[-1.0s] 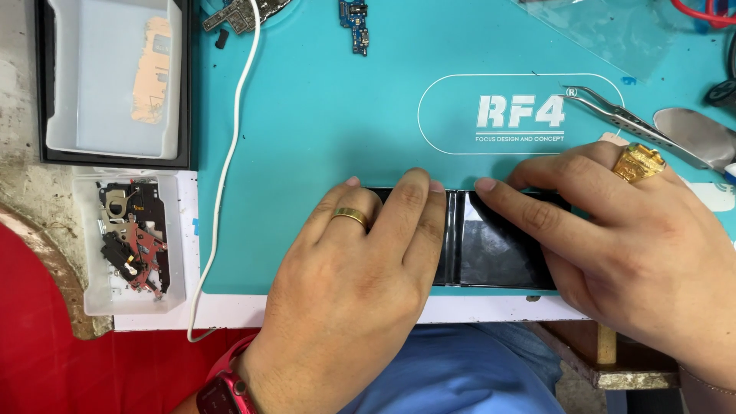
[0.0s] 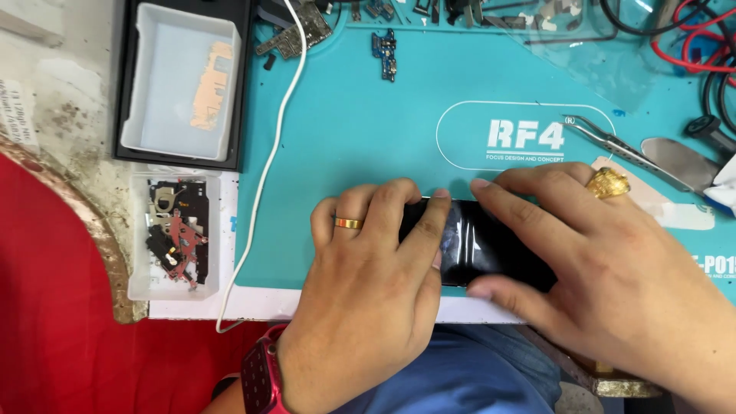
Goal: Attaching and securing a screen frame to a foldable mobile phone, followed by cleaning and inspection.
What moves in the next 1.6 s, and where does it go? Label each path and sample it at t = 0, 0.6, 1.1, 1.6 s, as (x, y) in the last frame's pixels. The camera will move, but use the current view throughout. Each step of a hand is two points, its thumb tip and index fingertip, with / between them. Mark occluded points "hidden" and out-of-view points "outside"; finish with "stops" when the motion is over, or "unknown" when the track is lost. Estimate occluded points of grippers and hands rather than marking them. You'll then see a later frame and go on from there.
black foldable phone: (474, 243) (419, 245) (405, 243) (410, 243)
left hand: (431, 260)/(445, 194) (327, 278)/(350, 222) (341, 294)/(354, 249) (331, 297)/(350, 251)
right hand: (476, 292)/(478, 186) (417, 293)/(411, 197) (393, 299)/(386, 198) (374, 256)/(371, 187)

